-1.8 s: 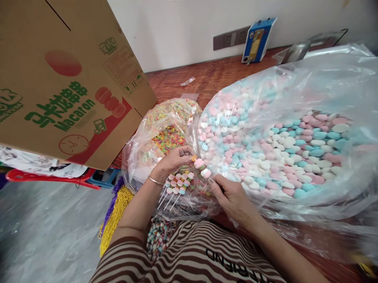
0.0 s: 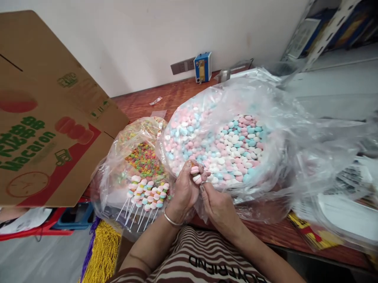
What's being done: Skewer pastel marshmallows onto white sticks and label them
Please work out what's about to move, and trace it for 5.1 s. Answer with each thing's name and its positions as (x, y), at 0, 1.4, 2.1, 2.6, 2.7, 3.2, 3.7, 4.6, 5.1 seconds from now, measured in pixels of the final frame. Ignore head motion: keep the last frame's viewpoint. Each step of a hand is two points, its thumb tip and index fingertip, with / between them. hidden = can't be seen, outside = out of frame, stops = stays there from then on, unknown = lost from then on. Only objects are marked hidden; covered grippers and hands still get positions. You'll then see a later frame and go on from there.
marshmallow skewer with green candy: (197, 176) (267, 162) (259, 160) (257, 157) (250, 158) (239, 155) (234, 155) (219, 170) (219, 173)
orange gummy candy: hidden (269, 149) (261, 148) (258, 145) (251, 146) (238, 142) (232, 142) (212, 160) (211, 164)
pale pastel marshmallow: hidden hidden hidden (239, 155) (236, 163) (219, 163) (220, 166) (205, 157) (208, 158)
left hand: (193, 160)/(197, 170) (234, 135)/(234, 135) (241, 131)/(248, 128) (244, 161)/(238, 155) (240, 170)/(235, 164) (221, 166)/(214, 160) (221, 167)/(220, 160) (208, 157)/(206, 154) (210, 162)/(207, 155)
right hand: (203, 189)/(199, 189) (265, 173)/(251, 176) (259, 170)/(245, 175) (246, 169)/(241, 165) (240, 170)/(237, 166) (227, 167)/(231, 169) (223, 169)/(226, 171) (225, 181)/(225, 193) (225, 187)/(226, 197)

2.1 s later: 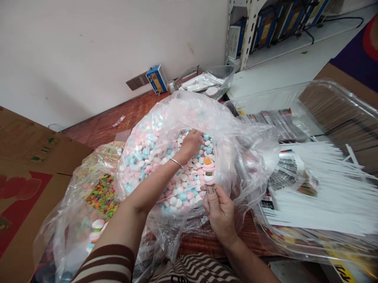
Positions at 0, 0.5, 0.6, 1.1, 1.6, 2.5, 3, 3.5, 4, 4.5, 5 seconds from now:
marshmallow skewer with green candy: (209, 175) (201, 177) (193, 183) (176, 185) (168, 186) (160, 205) (165, 206) (163, 207) (150, 216) (151, 220) (138, 222)
orange gummy candy: (208, 161) (203, 160) (197, 163) (184, 162) (177, 164) (164, 188) (167, 191) (165, 193) (159, 196) hidden hidden
pale pastel marshmallow: hidden (187, 177) (184, 187) (170, 191) (171, 195) (156, 187) (159, 187) (157, 190) (152, 193) (158, 195) (148, 196)
left hand: (198, 141)/(203, 136) (189, 185)/(188, 176) (187, 196)/(186, 186) (169, 196)/(167, 186) (168, 199)/(173, 185) (156, 189)/(159, 182) (161, 193)/(160, 182) (155, 191)/(158, 186) (152, 191)/(158, 190) (157, 195)/(162, 191) (142, 195)/(146, 182)
right hand: (209, 188)/(201, 193) (197, 190)/(195, 184) (191, 193)/(190, 187) (178, 193)/(185, 193) (173, 198)/(179, 196) (176, 213)/(181, 224) (181, 216)/(186, 227) (179, 218)/(183, 231) (175, 221)/(176, 234) (171, 226)/(170, 226) (169, 235)/(170, 227)

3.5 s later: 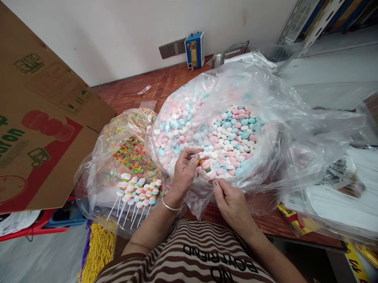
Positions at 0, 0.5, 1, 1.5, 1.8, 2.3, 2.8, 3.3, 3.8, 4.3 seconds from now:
marshmallow skewer with green candy: (209, 170) (205, 171) (205, 175) (195, 173) (196, 181) (177, 191) (134, 184) (110, 179) (110, 183) hidden
pale pastel marshmallow: (199, 156) (198, 156) (199, 160) (190, 158) (193, 164) (182, 170) hidden hidden hidden hidden
left hand: (200, 155)/(199, 153) (200, 154)/(202, 155) (205, 158)/(206, 157) (191, 154)/(191, 146) (196, 162)/(195, 149) (180, 173)/(181, 157) unknown
right hand: (215, 184)/(216, 195) (211, 186)/(210, 196) (208, 188)/(202, 189) (206, 195)/(203, 190) (205, 197)/(202, 202) (192, 199)/(191, 202) (169, 214)/(169, 215) (237, 165)/(237, 170) (197, 164)/(195, 165) (206, 172)/(200, 165)

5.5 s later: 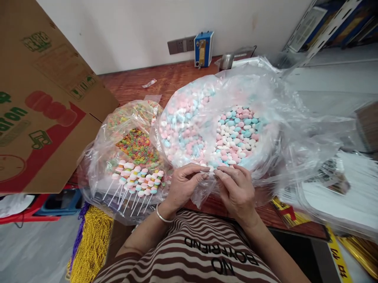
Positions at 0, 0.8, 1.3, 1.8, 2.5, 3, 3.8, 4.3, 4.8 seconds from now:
marshmallow skewer with red candy: (213, 169) (258, 163) (254, 160) (255, 161) (243, 154) (240, 157) (202, 170) (165, 174) (165, 171)
pale pink marshmallow: hidden hidden hidden hidden (238, 142) (238, 145) (200, 167) (165, 173) (165, 171)
left hand: (208, 174)/(210, 171) (225, 140)/(229, 144) (241, 136)/(241, 135) (233, 144)/(240, 148) (243, 143)/(236, 141) (246, 148)/(238, 142) (198, 175)/(203, 166) (140, 152)/(145, 153) (148, 152)/(151, 154)
right hand: (220, 176)/(214, 172) (255, 168)/(255, 159) (253, 166)/(252, 157) (255, 167)/(252, 158) (245, 166)/(241, 153) (245, 168)/(238, 156) (201, 172)/(202, 174) (166, 177)/(169, 184) (166, 175)/(170, 181)

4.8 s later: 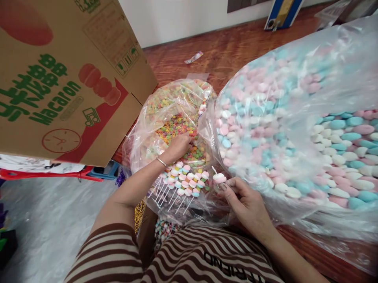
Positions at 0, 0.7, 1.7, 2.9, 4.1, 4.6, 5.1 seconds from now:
marshmallow skewer with red candy: (220, 178) (217, 179) (219, 175) (285, 197) outside outside outside
pale pink marshmallow: (220, 178) (217, 179) (219, 175) (285, 197) outside outside outside
red gummy candy: hidden hidden hidden (289, 191) outside outside outside
left hand: (189, 145)/(191, 147) (191, 145)/(190, 145) (192, 145)/(190, 143) (285, 187)/(285, 183) (327, 167)/(307, 166) (329, 169)/(326, 170) (346, 173)/(343, 167)
right hand: (224, 186)/(225, 194) (221, 186)/(224, 194) (224, 185)/(222, 190) (297, 217)/(282, 215) outside outside outside/(369, 226)

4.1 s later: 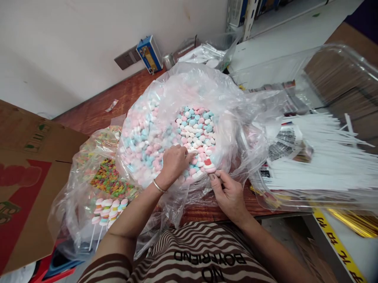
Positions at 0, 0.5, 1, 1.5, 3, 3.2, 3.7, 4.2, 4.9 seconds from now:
marshmallow skewer with red candy: (210, 167) (211, 167) (208, 167) (191, 182) (169, 187) (158, 189) (146, 191) (146, 191) (130, 199)
pale pink marshmallow: (210, 168) (212, 167) (209, 168) (191, 183) (170, 188) (159, 191) (146, 192) (147, 192) (131, 200)
red gummy candy: (208, 162) (209, 161) (206, 162) (187, 177) (166, 185) (157, 187) (144, 188) (144, 189) (128, 198)
pink marshmallow: hidden hidden hidden (179, 170) (162, 181) (153, 183) (141, 185) (141, 185) (124, 195)
left hand: (192, 153)/(186, 158) (195, 154)/(194, 155) (195, 154)/(192, 152) (183, 175)/(181, 163) (153, 197)/(147, 176) (115, 190)/(121, 184) (125, 174)/(125, 174) (124, 174)/(128, 171) (113, 199)/(119, 192)
right hand: (211, 176)/(209, 180) (213, 176)/(210, 178) (211, 176)/(208, 180) (195, 192)/(196, 200) (169, 197)/(175, 202) (160, 200)/(164, 205) (145, 200)/(151, 204) (146, 199)/(152, 204) (132, 206)/(138, 213)

